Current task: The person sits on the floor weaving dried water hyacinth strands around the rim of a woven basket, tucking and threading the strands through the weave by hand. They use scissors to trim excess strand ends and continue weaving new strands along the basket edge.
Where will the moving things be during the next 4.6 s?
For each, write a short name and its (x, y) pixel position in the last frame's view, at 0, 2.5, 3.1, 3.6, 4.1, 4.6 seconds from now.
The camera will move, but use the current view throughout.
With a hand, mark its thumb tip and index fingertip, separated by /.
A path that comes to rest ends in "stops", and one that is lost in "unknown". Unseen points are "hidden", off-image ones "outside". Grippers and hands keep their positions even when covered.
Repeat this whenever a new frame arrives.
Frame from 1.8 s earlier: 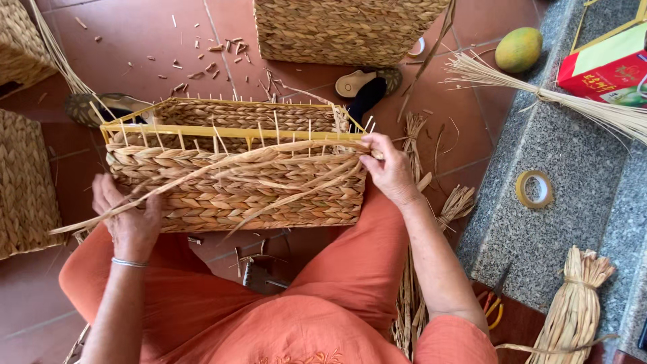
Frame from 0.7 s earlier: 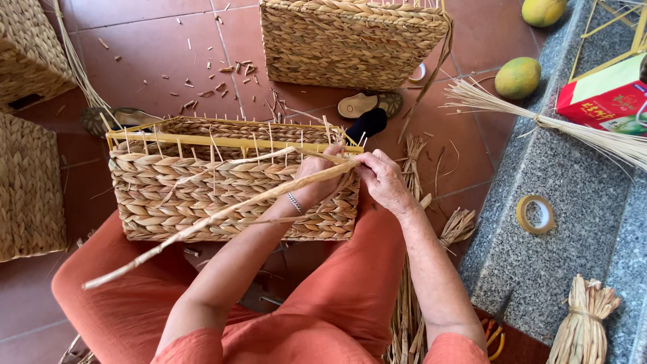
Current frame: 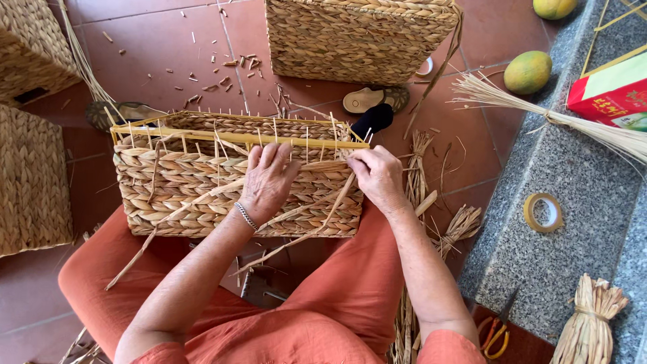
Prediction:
woven basket with yellow rim frame: (239, 180) hidden (270, 151) (247, 174) (250, 172) (248, 168)
dried water hyacinth strand: hidden hidden (97, 186) (224, 197) (245, 196) (245, 180)
left hand: (289, 176)/(294, 165) (79, 257)/(78, 259) (115, 176)/(119, 169) (278, 196)/(285, 181) (320, 190)/(320, 183) (348, 165)/(352, 157)

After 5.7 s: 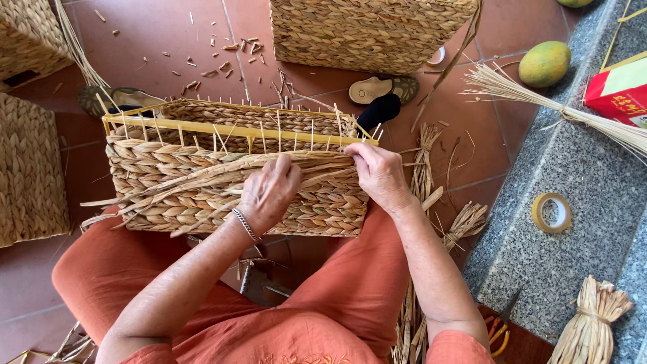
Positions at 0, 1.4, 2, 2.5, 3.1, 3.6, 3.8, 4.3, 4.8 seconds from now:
left hand: (285, 182)/(292, 168) (336, 174)/(338, 176) (307, 157)/(316, 140) (312, 181)/(311, 167) (218, 176)/(218, 142) (293, 174)/(297, 163) (292, 161)/(298, 147) (324, 156)/(320, 156) (305, 167)/(314, 149)
right hand: (356, 154)/(349, 150) (347, 159)/(345, 148) (339, 154)/(344, 150) (344, 150)/(346, 150) (341, 146)/(349, 142) (341, 169)/(334, 152) (334, 161)/(332, 150) (344, 153)/(342, 145) (331, 153)/(325, 149)

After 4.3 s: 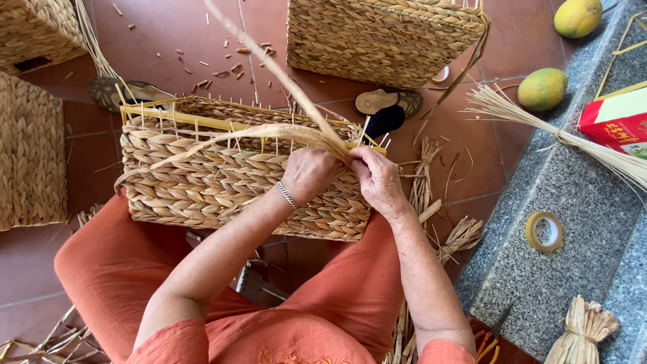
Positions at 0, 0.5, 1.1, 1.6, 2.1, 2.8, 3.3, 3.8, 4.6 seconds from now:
left hand: (332, 163)/(328, 162) (314, 172)/(324, 155) (257, 191)/(265, 172) (313, 210)/(299, 178) (290, 162)/(299, 143) (315, 168)/(312, 165) (271, 164)/(278, 146) (251, 155)/(231, 157) (266, 170)/(275, 154)
right hand: (353, 161)/(352, 153) (340, 160)/(335, 156) (337, 152)/(341, 153) (332, 148)/(329, 151) (326, 162)/(327, 151) (329, 155)/(328, 145) (325, 156)/(327, 156) (322, 147)/(328, 149) (311, 168)/(308, 153)

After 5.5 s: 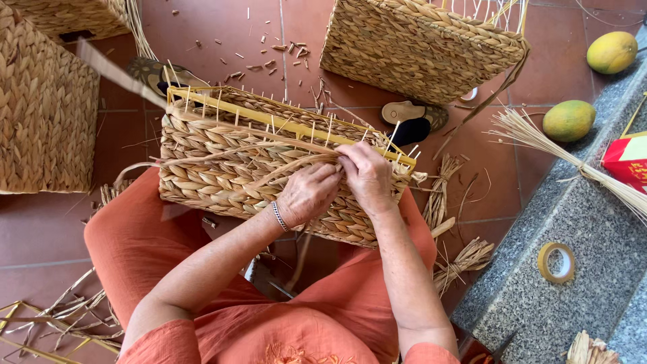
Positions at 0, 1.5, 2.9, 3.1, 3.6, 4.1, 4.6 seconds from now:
left hand: (334, 184)/(335, 180) (298, 177)/(301, 164) (287, 156)/(292, 140) (289, 162)/(291, 153) (275, 170)/(275, 153) (271, 154)/(278, 143) (308, 158)/(306, 138)
right hand: (341, 156)/(340, 150) (333, 166)/(327, 150) (326, 153)/(328, 150) (327, 146)/(332, 148) (327, 141)/(328, 143) (314, 162)/(312, 146) (329, 149)/(329, 140)

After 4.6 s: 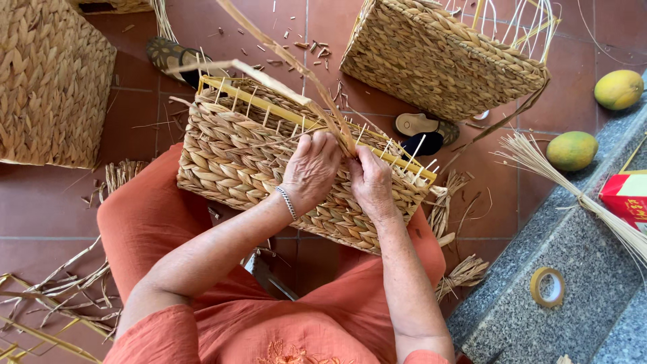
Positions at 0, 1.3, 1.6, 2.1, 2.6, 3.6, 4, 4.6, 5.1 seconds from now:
left hand: (327, 164)/(328, 145) (302, 146)/(308, 130) (304, 167)/(304, 157) (270, 172)/(270, 154) (296, 176)/(302, 162) (317, 148)/(317, 147) (319, 147)/(323, 145) (301, 145)/(300, 130) (286, 122)/(285, 126)
right hand: (350, 159)/(352, 150) (337, 150)/(341, 151) (337, 147)/(341, 151) (338, 147)/(332, 147) (324, 171)/(323, 156) (323, 161)/(333, 142) (314, 164)/(321, 155) (420, 196)/(420, 190) (405, 202)/(424, 204)

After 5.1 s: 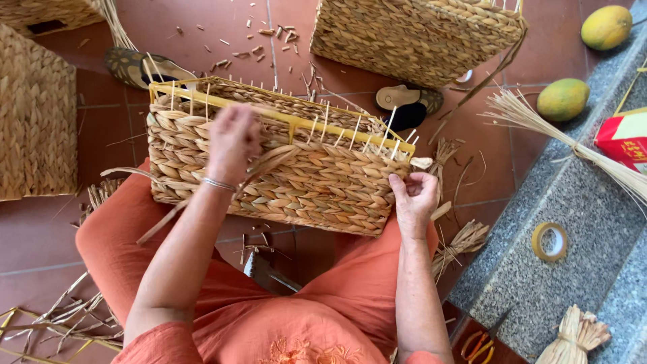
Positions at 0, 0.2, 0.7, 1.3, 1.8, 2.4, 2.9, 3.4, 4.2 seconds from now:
woven basket with yellow rim frame: (275, 162) (274, 161) (269, 159) (269, 162) (271, 163) (272, 165) (280, 169) (288, 175) (286, 179)
left hand: (254, 113)/(254, 117) (254, 132)/(247, 124) (156, 116)/(132, 104) (323, 133)/(327, 129) (317, 132)/(312, 134) (326, 132)/(331, 124) (385, 178)/(384, 174) (377, 174)/(373, 172) (381, 169)/(374, 166)
right hand: (392, 176)/(412, 176) (393, 176)/(407, 177) (384, 142)/(387, 142) (435, 163)/(436, 153) (399, 178)/(402, 172) (390, 179)/(396, 169) (396, 196)/(413, 181) (458, 298)/(461, 295) (474, 343)/(487, 348)

